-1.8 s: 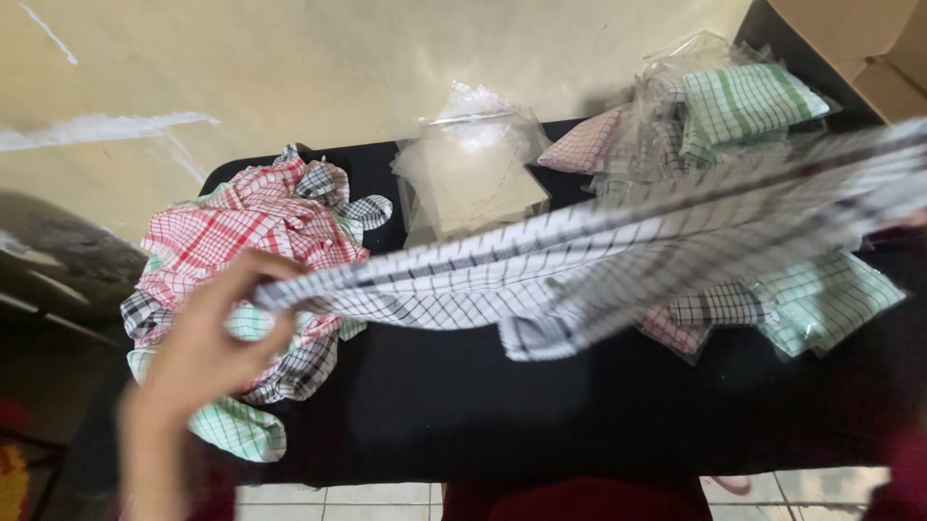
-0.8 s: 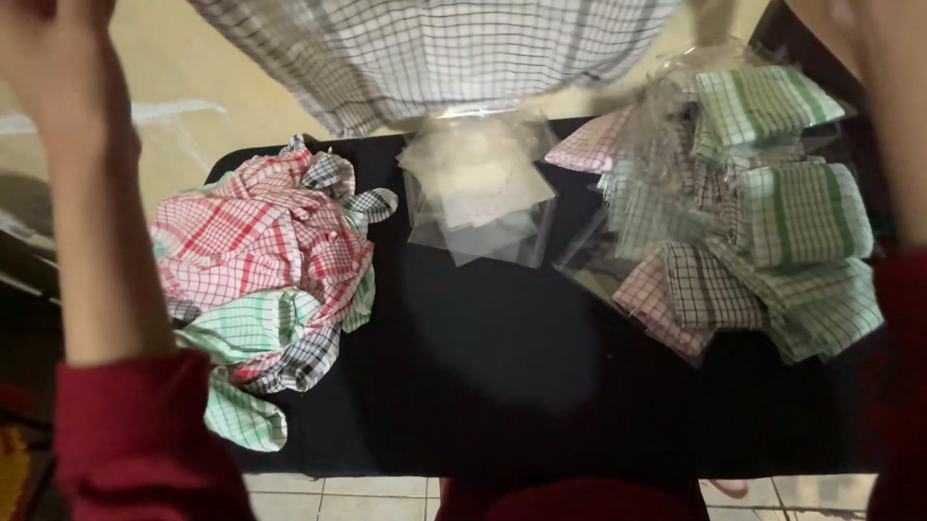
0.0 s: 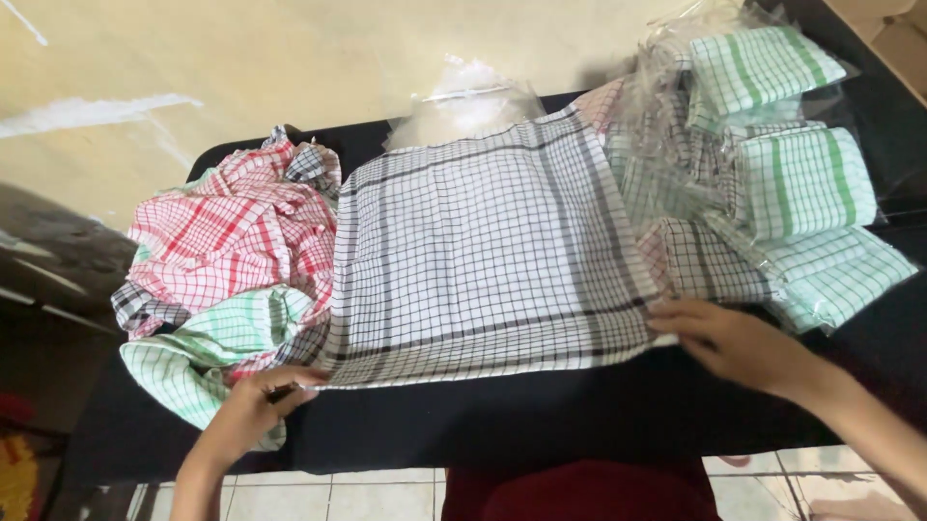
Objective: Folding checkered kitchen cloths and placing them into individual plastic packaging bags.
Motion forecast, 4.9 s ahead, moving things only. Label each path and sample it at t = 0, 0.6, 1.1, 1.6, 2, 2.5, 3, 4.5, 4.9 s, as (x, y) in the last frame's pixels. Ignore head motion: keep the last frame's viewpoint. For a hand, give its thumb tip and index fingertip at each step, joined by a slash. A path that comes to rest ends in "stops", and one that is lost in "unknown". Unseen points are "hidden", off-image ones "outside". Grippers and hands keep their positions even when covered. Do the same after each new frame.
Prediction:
black-and-white checkered cloth: (478, 253) (484, 295) (484, 295) (484, 295) (484, 295) (484, 295) (484, 295) (486, 297) (489, 331)
left hand: (314, 398)/(328, 388) (428, 357)/(427, 321) (397, 366)/(371, 323) (474, 296)/(471, 263) (405, 292)/(388, 268) (466, 230)/(463, 206) (407, 222)/(394, 209) (298, 248)/(295, 238) (325, 410)/(330, 405)
right hand: (680, 345)/(645, 326) (594, 342)/(567, 318) (573, 354)/(576, 298) (502, 289)/(494, 255) (529, 274)/(531, 237) (466, 239)/(465, 211) (528, 199)/(528, 172) (639, 216)/(646, 227) (672, 394)/(654, 383)

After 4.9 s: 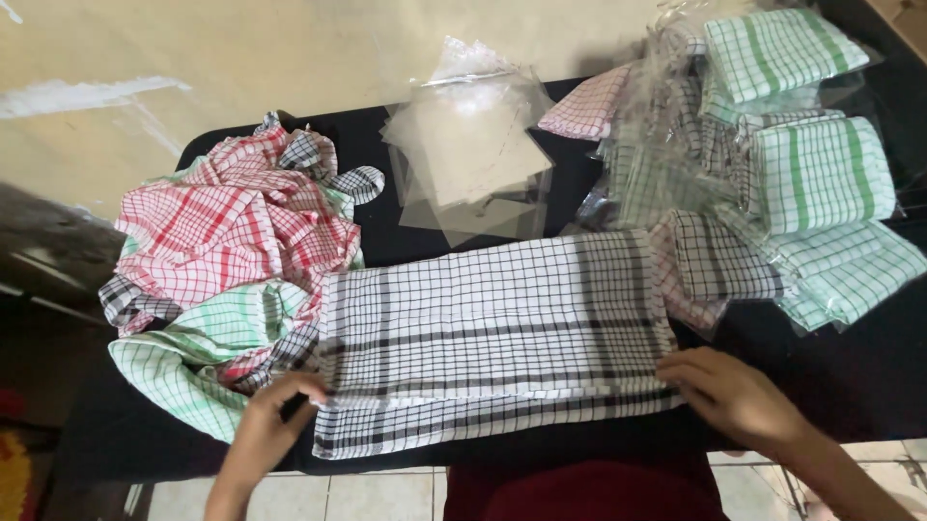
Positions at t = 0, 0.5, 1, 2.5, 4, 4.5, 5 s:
black-and-white checkered cloth: (490, 326) (494, 338) (496, 340) (496, 340) (496, 340) (499, 342) (491, 333)
left hand: (322, 409)/(327, 404) (326, 447)/(322, 452) (410, 392)/(411, 362) (465, 307)/(441, 272) (354, 346)/(360, 313) (360, 309)/(356, 288) (323, 302)/(319, 304)
right hand: (676, 390)/(658, 379) (697, 401)/(677, 388) (627, 368)/(606, 336) (499, 315)/(496, 270) (629, 284)/(619, 257) (615, 253)/(617, 238) (644, 242)/(635, 242)

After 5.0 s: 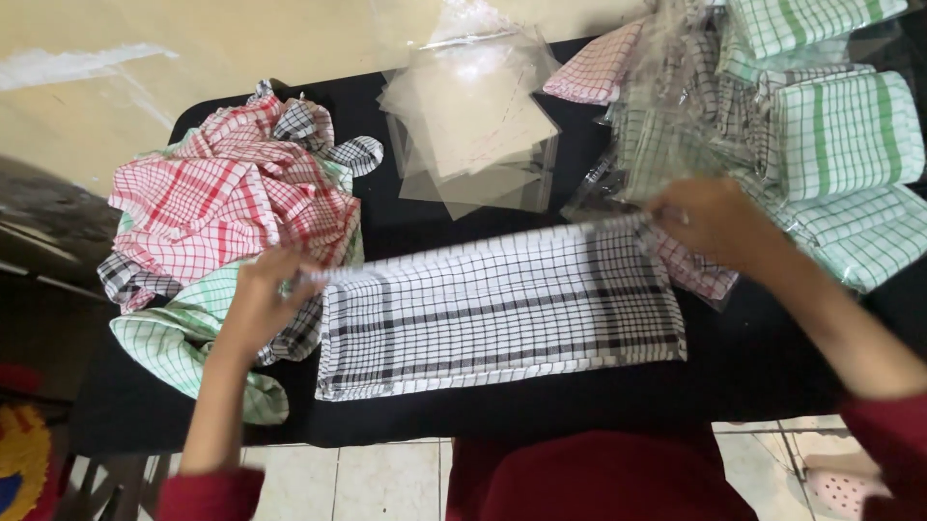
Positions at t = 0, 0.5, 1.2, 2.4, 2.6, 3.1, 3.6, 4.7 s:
black-and-white checkered cloth: (495, 307) (498, 334) (504, 335) (504, 335) (504, 335) (509, 335) (498, 303) (494, 266)
left hand: (323, 278)/(319, 279) (328, 394)/(335, 382) (524, 344)/(505, 290) (329, 350)/(323, 325) (331, 351)/(313, 334) (341, 332)/(328, 327) (332, 359)/(297, 326) (441, 399)/(411, 362)
right hand: (654, 212)/(645, 212) (696, 347)/(670, 331) (526, 346)/(519, 292) (615, 309)/(611, 267) (623, 300)/(615, 264) (658, 307)/(648, 293) (636, 163)/(628, 137) (509, 393)/(465, 349)

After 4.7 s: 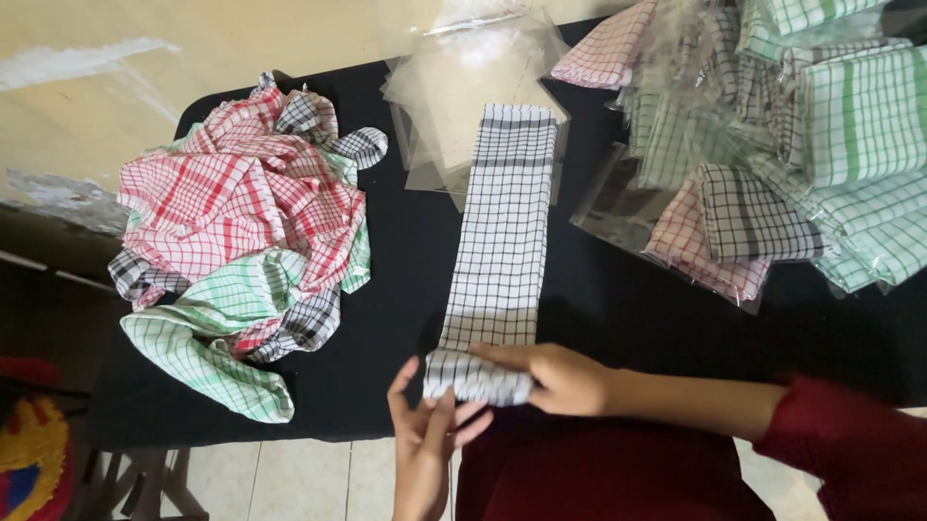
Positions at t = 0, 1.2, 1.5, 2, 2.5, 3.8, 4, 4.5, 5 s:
black-and-white checkered cloth: (501, 260) (505, 235) (505, 235) (501, 239) (506, 257) (500, 219) stops
left hand: (447, 397)/(417, 359) (513, 337)/(477, 296) (503, 333)/(476, 295) (469, 308)/(467, 318) (466, 314)/(496, 318) (509, 270)/(484, 230) (491, 254)/(473, 225) (473, 248)/(457, 231) (495, 251)/(480, 213)
right hand: (518, 390)/(471, 345) (510, 350)/(485, 302) (511, 369)/(493, 304) (540, 387)/(493, 309) (543, 338)/(512, 306) (516, 272)/(508, 222) (525, 274)/(518, 221) (541, 246)/(538, 224) (521, 263)/(509, 220)

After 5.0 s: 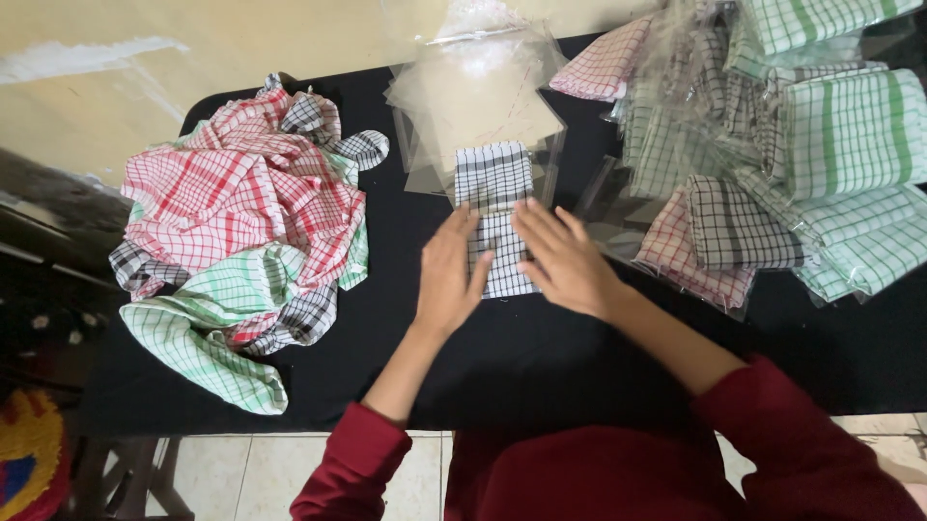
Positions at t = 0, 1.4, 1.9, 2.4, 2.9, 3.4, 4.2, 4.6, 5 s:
black-and-white checkered cloth: (497, 221) (520, 286) (520, 252) stops
clear plastic packaging bag: hidden hidden hidden hidden hidden hidden (481, 131) (466, 143) (502, 154)
left hand: (491, 250)/(478, 213) (517, 310)/(525, 311) (489, 242)/(486, 245) (490, 245)/(482, 249) (516, 248)/(522, 213) (533, 264)/(521, 218) (493, 208)/(498, 181) (469, 193)/(460, 197) (465, 169)/(479, 179)
right hand: (516, 263)/(506, 221) (554, 328)/(535, 300) (541, 252)/(556, 235) (506, 270)/(519, 220) (509, 272)/(519, 230) (518, 273)/(524, 222) (527, 252)/(541, 201) (544, 235)/(546, 197) (552, 224)/(584, 154)

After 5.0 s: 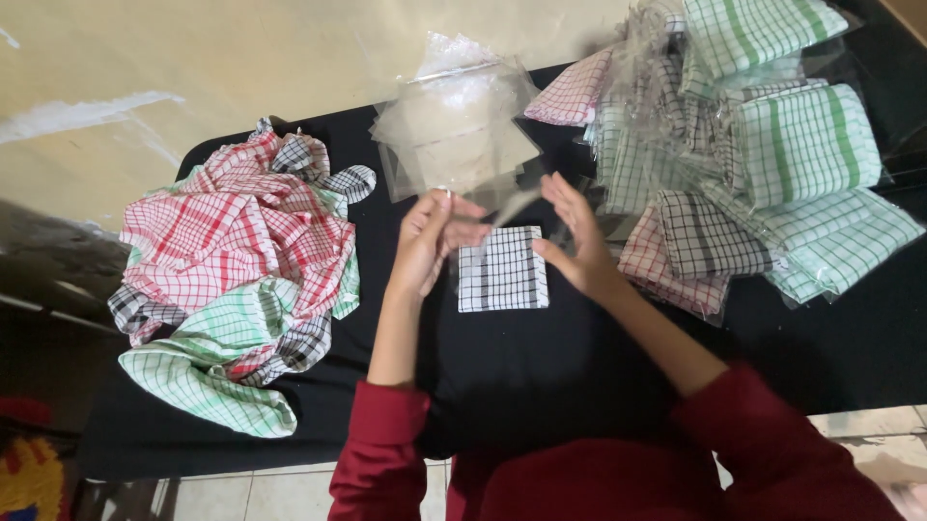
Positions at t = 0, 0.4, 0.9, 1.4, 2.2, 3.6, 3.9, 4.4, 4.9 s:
black-and-white checkered cloth: (501, 269) (501, 269) (501, 269) (501, 269) (501, 269) (501, 268) (509, 276) (558, 112) (487, 124)
clear plastic packaging bag: (478, 181) (494, 184) (491, 209) (478, 200) (547, 171) (482, 265) (467, 264) (490, 257) (490, 258)
left hand: (444, 197)/(458, 205) (454, 211)/(495, 195) (482, 224)/(489, 205) (437, 195)/(435, 174) (485, 213)/(442, 166) (446, 221)/(453, 203) (451, 221)/(474, 202) (463, 232)/(479, 209) (470, 243)/(494, 214)
right hand: (529, 243)/(554, 177) (541, 235)/(540, 237) (576, 209)/(532, 239) (541, 230)/(561, 182) (568, 215)/(573, 153) (486, 255)/(482, 229) (494, 271)/(496, 253) (555, 101)/(555, 63) (490, 122)/(484, 73)

